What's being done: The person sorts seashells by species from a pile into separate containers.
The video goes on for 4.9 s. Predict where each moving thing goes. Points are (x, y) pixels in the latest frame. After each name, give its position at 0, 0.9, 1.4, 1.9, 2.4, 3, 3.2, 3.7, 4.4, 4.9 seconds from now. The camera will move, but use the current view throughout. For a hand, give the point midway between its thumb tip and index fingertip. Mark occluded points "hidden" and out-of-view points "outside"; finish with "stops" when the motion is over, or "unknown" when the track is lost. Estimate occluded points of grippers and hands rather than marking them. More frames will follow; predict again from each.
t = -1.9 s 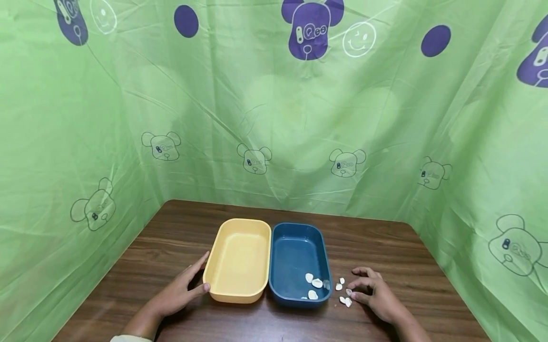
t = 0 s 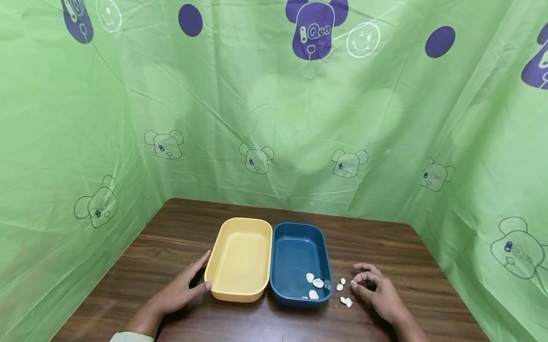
small grayish-white seashell: (353, 283) (352, 272) (338, 261) (319, 257) (293, 256) (266, 261) (263, 265) (254, 276) (241, 291) (241, 291)
right hand: (353, 288) (351, 276) (337, 266) (318, 262) (291, 260) (262, 265) (261, 263) (273, 261) (303, 253) (318, 251)

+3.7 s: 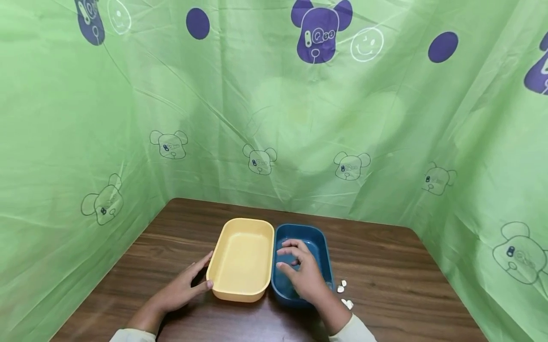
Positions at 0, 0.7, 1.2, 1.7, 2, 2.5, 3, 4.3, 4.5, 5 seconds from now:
small grayish-white seashell: (256, 275) (243, 290) stops
right hand: (275, 261) (305, 253) (320, 252) (335, 255) (340, 259) (344, 269) (346, 275) (342, 284) (342, 284) (344, 279)

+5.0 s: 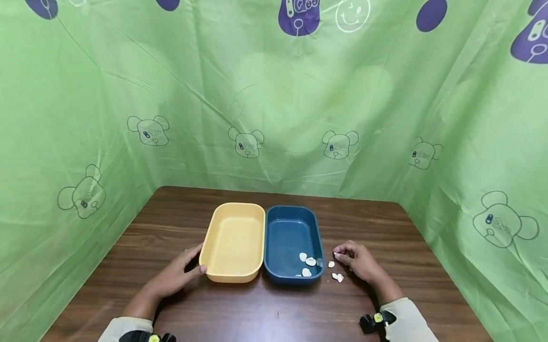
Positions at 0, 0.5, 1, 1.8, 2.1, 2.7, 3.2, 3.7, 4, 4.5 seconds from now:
tiny white seashell: (335, 255) (336, 251) (336, 246) (330, 230) (321, 228) (281, 230) (258, 238) (250, 247) stops
right hand: (334, 257) (336, 255) (335, 250) (329, 232) (319, 231) (279, 234) (255, 239) (259, 238) (266, 237) (287, 236)

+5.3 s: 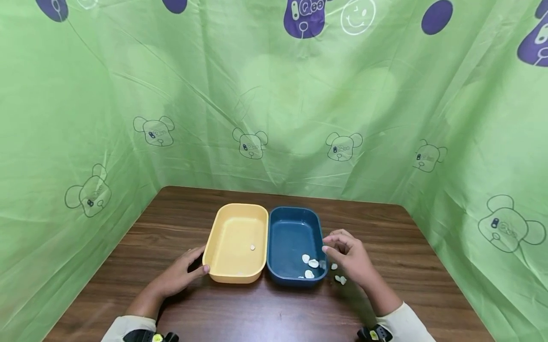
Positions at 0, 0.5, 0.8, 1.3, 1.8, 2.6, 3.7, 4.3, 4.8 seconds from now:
right hand: (322, 247) (336, 257) (340, 260) (339, 264) (337, 267) (333, 269) (332, 270) (333, 267) (337, 260)

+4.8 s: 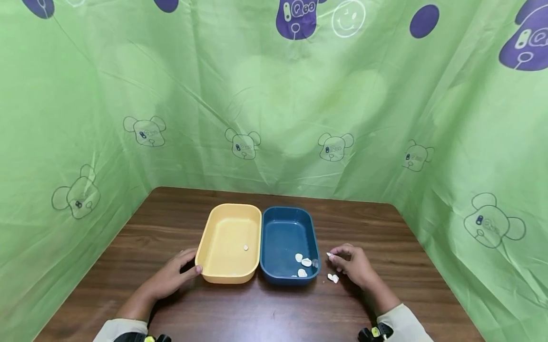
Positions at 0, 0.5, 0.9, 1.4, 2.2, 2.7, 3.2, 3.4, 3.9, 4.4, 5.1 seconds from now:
small white seashell: (330, 256) (326, 235) (299, 234) (272, 237) (249, 245) (246, 257) stops
right hand: (330, 258) (325, 237) (297, 237) (269, 241) (245, 248) (244, 249) (255, 243) (265, 242) (289, 237) (309, 233) (325, 252)

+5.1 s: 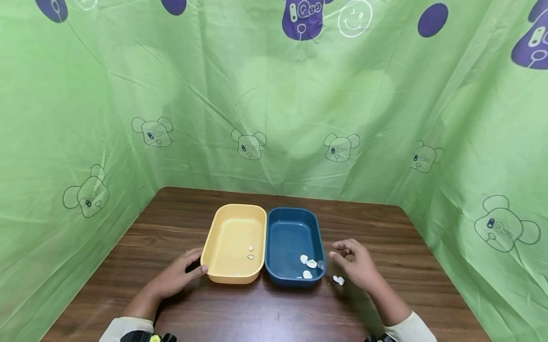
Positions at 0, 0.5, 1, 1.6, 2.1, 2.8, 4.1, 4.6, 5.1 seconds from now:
round white seashell: (341, 280) (341, 280) (341, 280) (341, 280) (341, 281) (343, 282) (345, 246) (327, 240) (304, 239)
right hand: (330, 253) (332, 266) (337, 279) (341, 283) (341, 286) (345, 286) (345, 250) (326, 243) (303, 243)

